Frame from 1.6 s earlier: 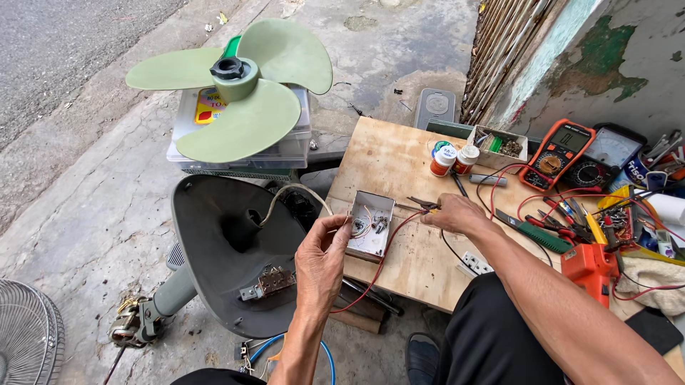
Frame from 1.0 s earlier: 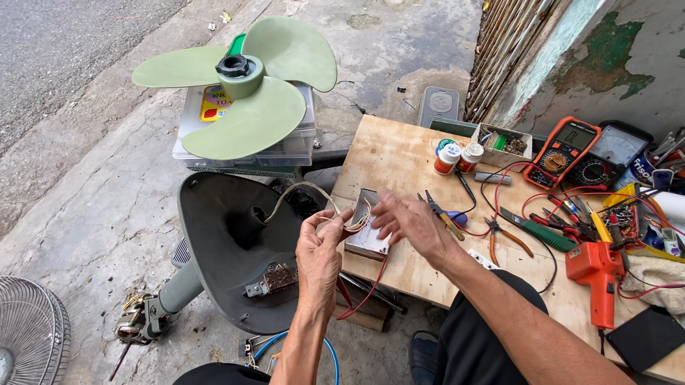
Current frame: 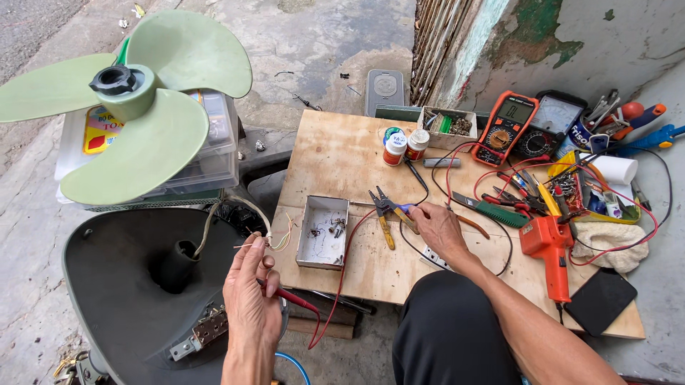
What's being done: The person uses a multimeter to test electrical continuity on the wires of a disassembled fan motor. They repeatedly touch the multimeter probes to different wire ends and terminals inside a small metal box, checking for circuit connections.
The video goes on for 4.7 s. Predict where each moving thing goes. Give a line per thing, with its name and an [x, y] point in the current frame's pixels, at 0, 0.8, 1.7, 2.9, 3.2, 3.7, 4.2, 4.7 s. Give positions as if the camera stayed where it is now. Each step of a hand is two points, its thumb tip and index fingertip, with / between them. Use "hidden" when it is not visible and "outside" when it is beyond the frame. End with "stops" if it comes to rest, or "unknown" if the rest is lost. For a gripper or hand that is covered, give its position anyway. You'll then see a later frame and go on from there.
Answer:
red multimeter probe: [289, 296] [295, 286] [295, 280] [280, 282] [283, 286] [269, 302] [271, 307] [271, 310]
black multimeter probe: [415, 173] [442, 171] [306, 275] [295, 283] [292, 283] [299, 274] [306, 264] [303, 262]
beige fan wire bundle: [253, 207] [249, 209] [211, 236] [229, 223] [230, 223] [229, 229] [227, 226] [225, 224]
left hand: [261, 242]/[257, 236] [262, 241]/[258, 234] [228, 270]/[225, 259] [250, 259]/[261, 251] [259, 261]/[263, 249] [253, 267]/[256, 257] stops
right hand: [412, 207]/[414, 227] [433, 186]/[433, 188] [299, 288]/[285, 266] [276, 287]/[270, 274] [270, 289]/[267, 268] [286, 234]/[279, 232] [279, 250]/[268, 246] [282, 248]/[271, 241]

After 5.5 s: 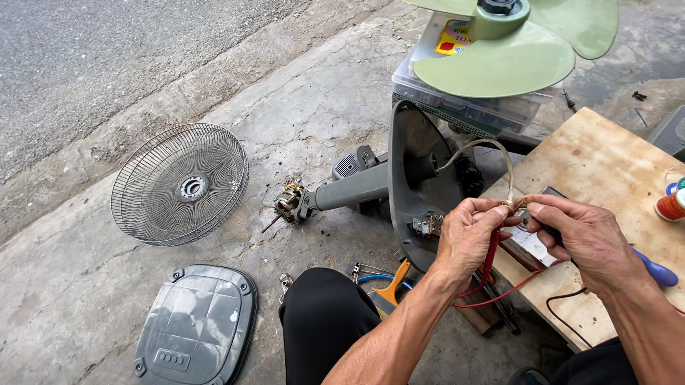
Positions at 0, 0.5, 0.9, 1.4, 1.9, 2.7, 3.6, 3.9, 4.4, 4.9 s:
red multimeter probe: [491, 250] [504, 252] [511, 251] [513, 255] [516, 257] [509, 251] [509, 257] [506, 256] [501, 250] [507, 251]
black multimeter probe: [553, 233] hidden hidden hidden hidden [577, 232] [580, 235] [581, 238] [587, 251] [583, 250]
beige fan wire bundle: [504, 155] [525, 166] [531, 168] [524, 165] [525, 167] [525, 163] [523, 162] [525, 162] [523, 161] [527, 166]
left hand: [505, 206]/[503, 206] [514, 212]/[513, 207] [521, 211]/[519, 205] [527, 212]/[527, 212] [534, 215]/[531, 211] [512, 211]/[511, 207] [526, 216]/[527, 211] [520, 216]/[520, 211] [504, 205]/[506, 198] [510, 207]/[513, 202]
right hand: [532, 208]/[521, 201] [544, 215]/[524, 205] [549, 211]/[531, 206] [549, 210]/[530, 204] [556, 210]/[540, 199] [567, 202]/[552, 189] [569, 203]/[555, 191] [567, 202]/[549, 191] [580, 222]/[563, 215] [574, 221]/[565, 223]

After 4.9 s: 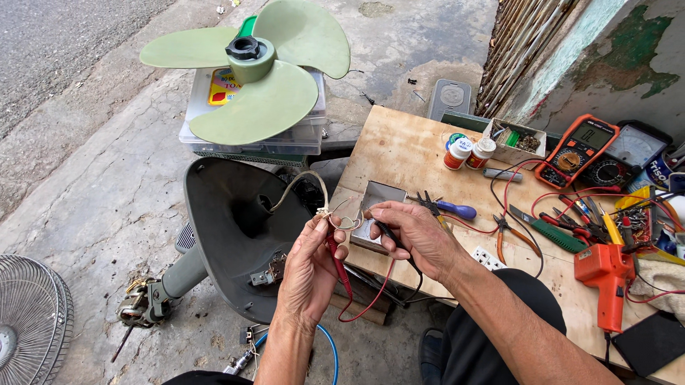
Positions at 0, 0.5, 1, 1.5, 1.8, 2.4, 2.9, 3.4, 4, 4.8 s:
red multimeter probe: [338, 262] [337, 262] [336, 262] [334, 260] [336, 261] [339, 255] [348, 251] stops
black multimeter probe: [389, 233] [385, 233] [382, 237] [386, 232] [386, 231] [398, 232] [413, 233] [407, 242] [402, 245] [397, 252]
left hand: [323, 224]/[326, 216] [319, 225]/[322, 216] [320, 225]/[322, 218] [317, 223]/[318, 216] [318, 223]/[319, 215] [325, 220]/[326, 213] [336, 216]/[334, 210] [333, 213]/[332, 207] [329, 213]/[328, 206] [327, 213]/[327, 207]
right hand: [373, 213]/[370, 216] [372, 217]/[360, 212] [370, 223]/[355, 226] [374, 213]/[359, 209] [377, 212]/[361, 208] [382, 213]/[371, 212] [398, 213]/[383, 209] [389, 223]/[373, 222] [383, 228]/[367, 227] [375, 236]/[360, 227]

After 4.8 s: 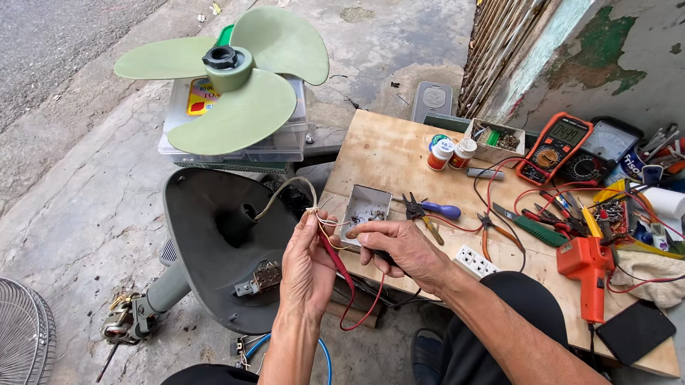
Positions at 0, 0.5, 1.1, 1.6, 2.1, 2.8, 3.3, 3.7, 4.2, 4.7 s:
black multimeter probe: [382, 255] hidden hidden hidden hidden hidden hidden hidden hidden [380, 234]
right hand: [360, 240]/[345, 232] [366, 240]/[355, 227] [364, 238]/[351, 231] [364, 240]/[352, 233] [363, 238]/[351, 234] [366, 234]/[351, 232] [365, 234]/[351, 232] [367, 236]/[352, 233] [368, 242]/[355, 230] [370, 233]/[359, 223]

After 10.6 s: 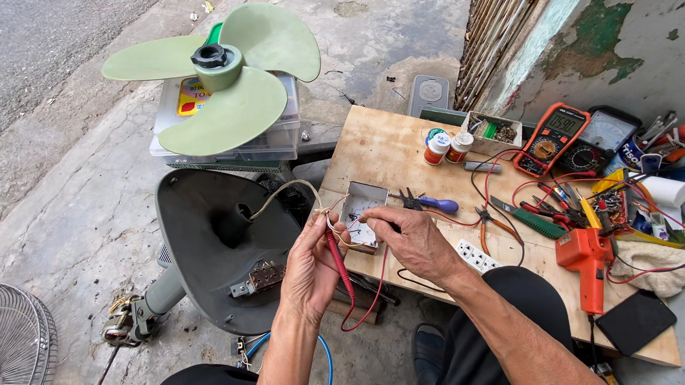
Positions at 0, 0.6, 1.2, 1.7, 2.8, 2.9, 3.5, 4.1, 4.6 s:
black multimeter probe: [392, 227] [394, 225] [377, 239] [376, 237] [397, 220] [397, 220] [398, 218] [396, 216] [411, 202]
right hand: [370, 218]/[358, 218] [372, 221]/[360, 217] [367, 242]/[354, 235] [368, 242]/[356, 237] [378, 221]/[367, 220] [378, 221]/[367, 220] [379, 219]/[368, 216] [386, 214]/[377, 202] [404, 193]/[399, 184]

